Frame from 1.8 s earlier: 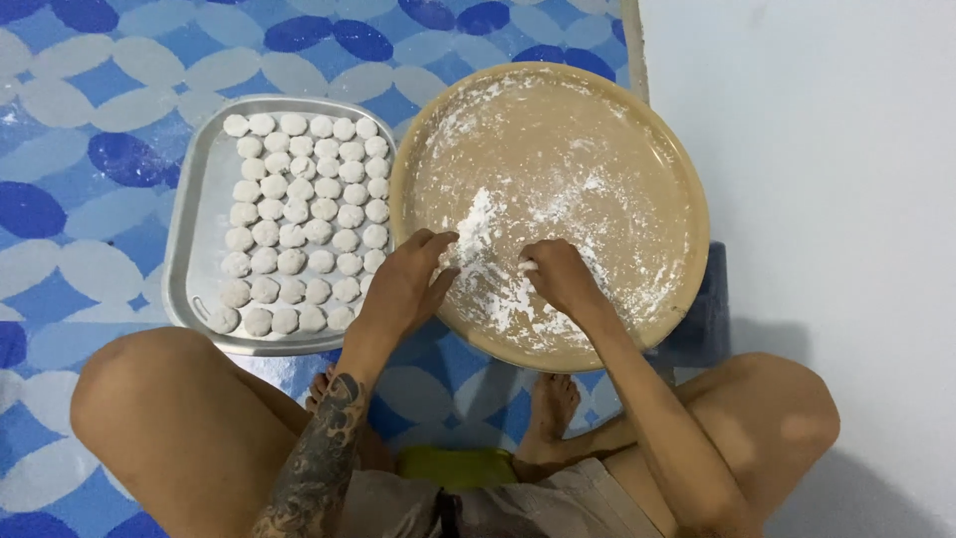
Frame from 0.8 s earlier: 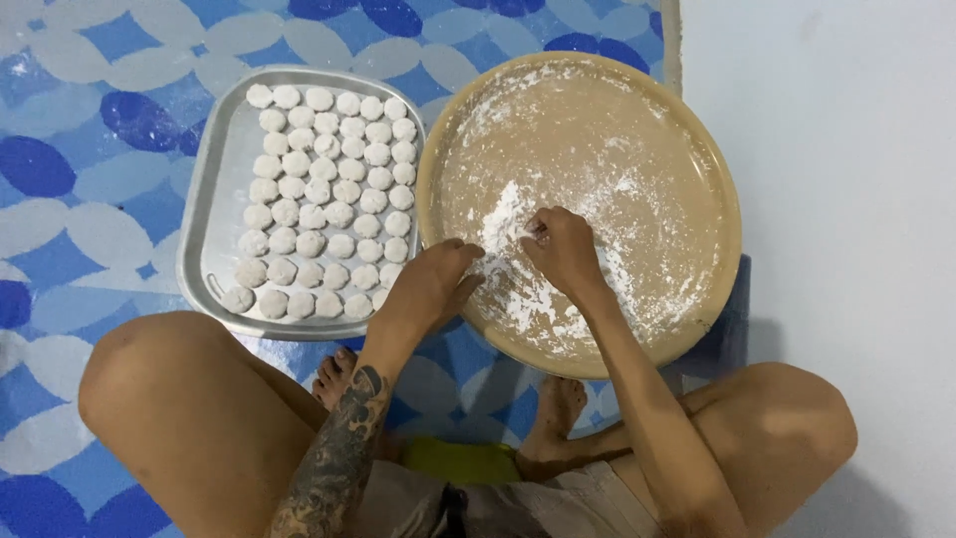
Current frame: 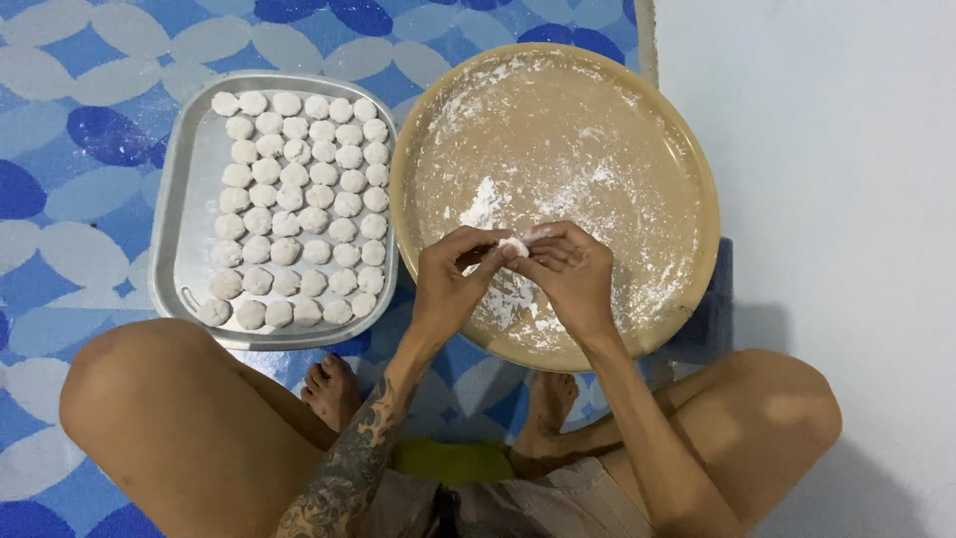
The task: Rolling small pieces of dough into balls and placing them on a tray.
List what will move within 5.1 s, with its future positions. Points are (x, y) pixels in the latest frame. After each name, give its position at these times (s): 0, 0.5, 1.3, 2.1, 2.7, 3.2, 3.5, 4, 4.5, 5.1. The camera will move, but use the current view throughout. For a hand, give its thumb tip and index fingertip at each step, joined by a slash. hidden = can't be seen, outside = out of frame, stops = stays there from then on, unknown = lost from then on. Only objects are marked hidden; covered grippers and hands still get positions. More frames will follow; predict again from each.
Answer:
left hand: (511, 252)/(514, 233) (513, 247)/(514, 231) (508, 244)/(515, 227) (522, 250)/(521, 233) (512, 243)/(515, 221) (514, 245)/(517, 232) (518, 246)/(521, 237) (508, 242)/(505, 230) (514, 235)/(511, 224) (504, 232)/(511, 226)
right hand: (505, 261)/(528, 235) (527, 244)/(534, 234) (517, 255)/(538, 235) (525, 249)/(544, 231) (519, 252)/(537, 231) (505, 265)/(544, 219) (518, 257)/(535, 239) (506, 254)/(522, 235) (504, 252)/(518, 234) (507, 258)/(530, 229)

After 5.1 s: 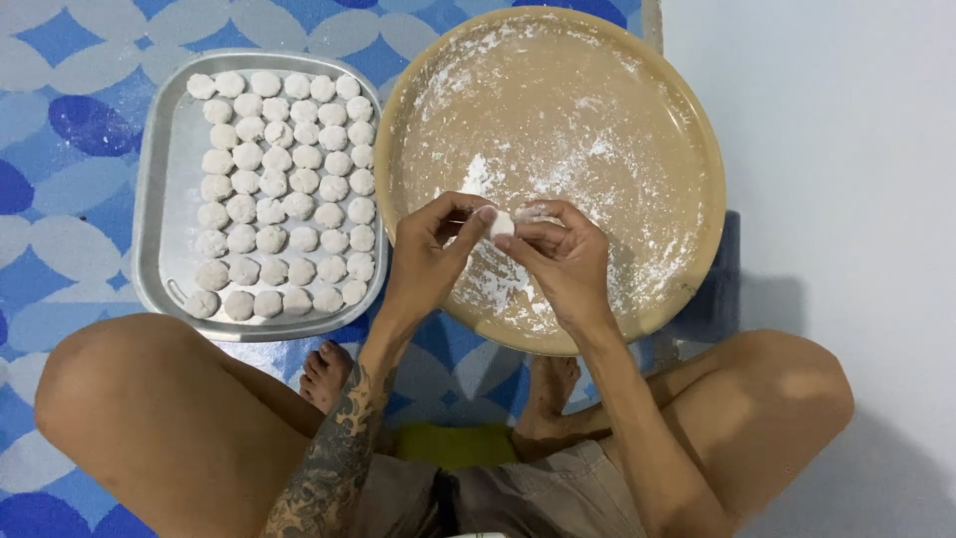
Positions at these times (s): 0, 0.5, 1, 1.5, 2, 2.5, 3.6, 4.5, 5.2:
left hand: (491, 213)/(499, 207) (497, 217)/(500, 210) (502, 216)/(500, 208) (498, 210)/(503, 198) (506, 220)/(504, 201) (501, 223)/(503, 192) (497, 229)/(501, 179) (513, 231)/(510, 210) (503, 215)/(500, 208)
right hand: (495, 241)/(520, 210) (507, 238)/(532, 208) (507, 226)/(529, 204) (498, 242)/(516, 206) (512, 223)/(515, 220) (521, 212)/(526, 197) (516, 219)/(519, 209) (525, 216)/(525, 213) (517, 221)/(522, 212)

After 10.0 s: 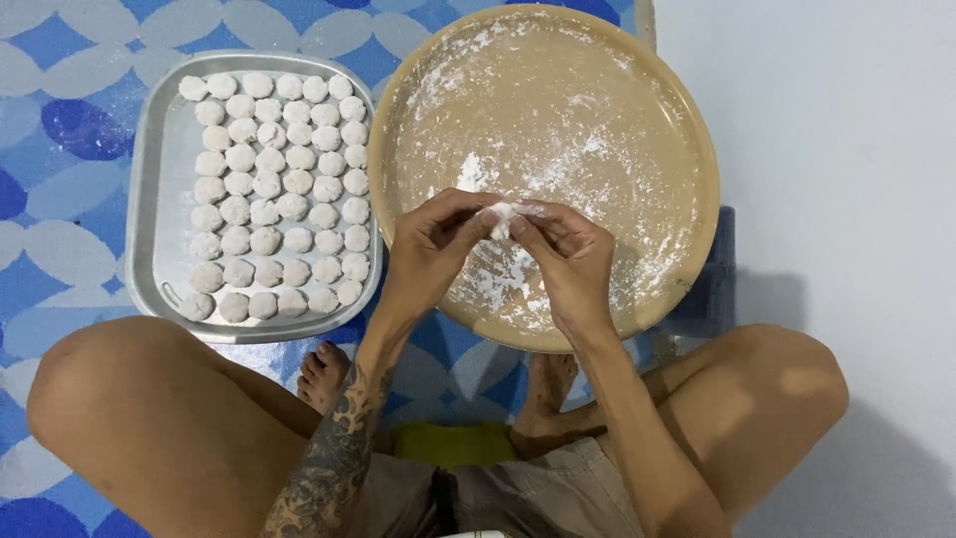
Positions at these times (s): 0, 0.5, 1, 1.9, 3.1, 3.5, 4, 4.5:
left hand: (500, 214)/(502, 198) (501, 224)/(497, 200) (502, 227)/(490, 212) (491, 214)/(493, 190) (503, 227)/(501, 201) (499, 221)/(504, 205) (506, 234)/(508, 204) (493, 211)/(492, 204)
right hand: (509, 220)/(519, 203) (507, 227)/(517, 202) (508, 228)/(517, 208) (498, 228)/(515, 207) (510, 221)/(505, 222) (500, 228)/(512, 217) (507, 224)/(501, 239) (500, 232)/(508, 215)

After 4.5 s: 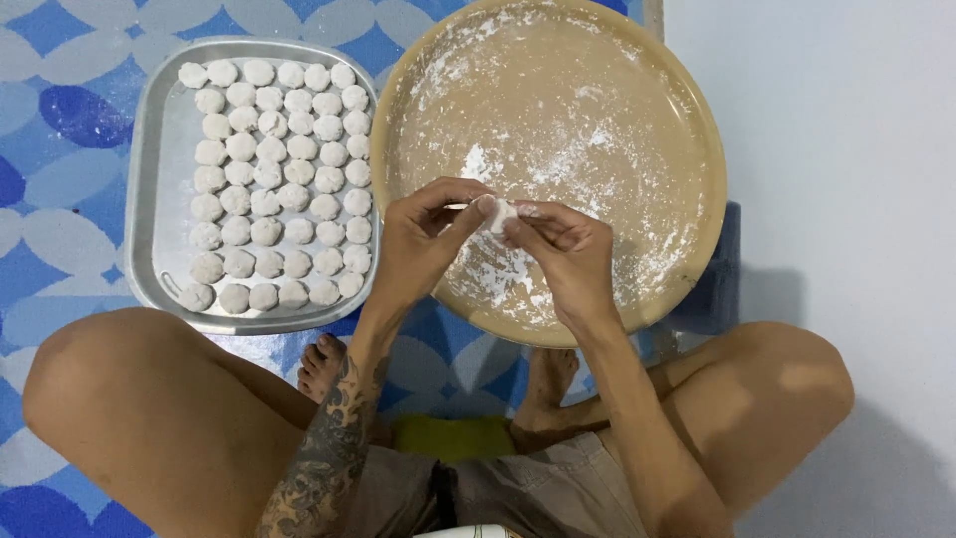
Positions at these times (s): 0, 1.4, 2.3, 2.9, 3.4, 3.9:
left hand: (498, 204)/(497, 197) (500, 216)/(507, 205) (506, 213)/(499, 187) (501, 209)/(503, 203) (516, 221)/(520, 201) (514, 241)/(514, 212)
right hand: (504, 226)/(512, 209) (511, 229)/(537, 197) (507, 225)/(530, 198) (511, 221)/(526, 197) (516, 224)/(532, 196) (515, 229)/(525, 208)

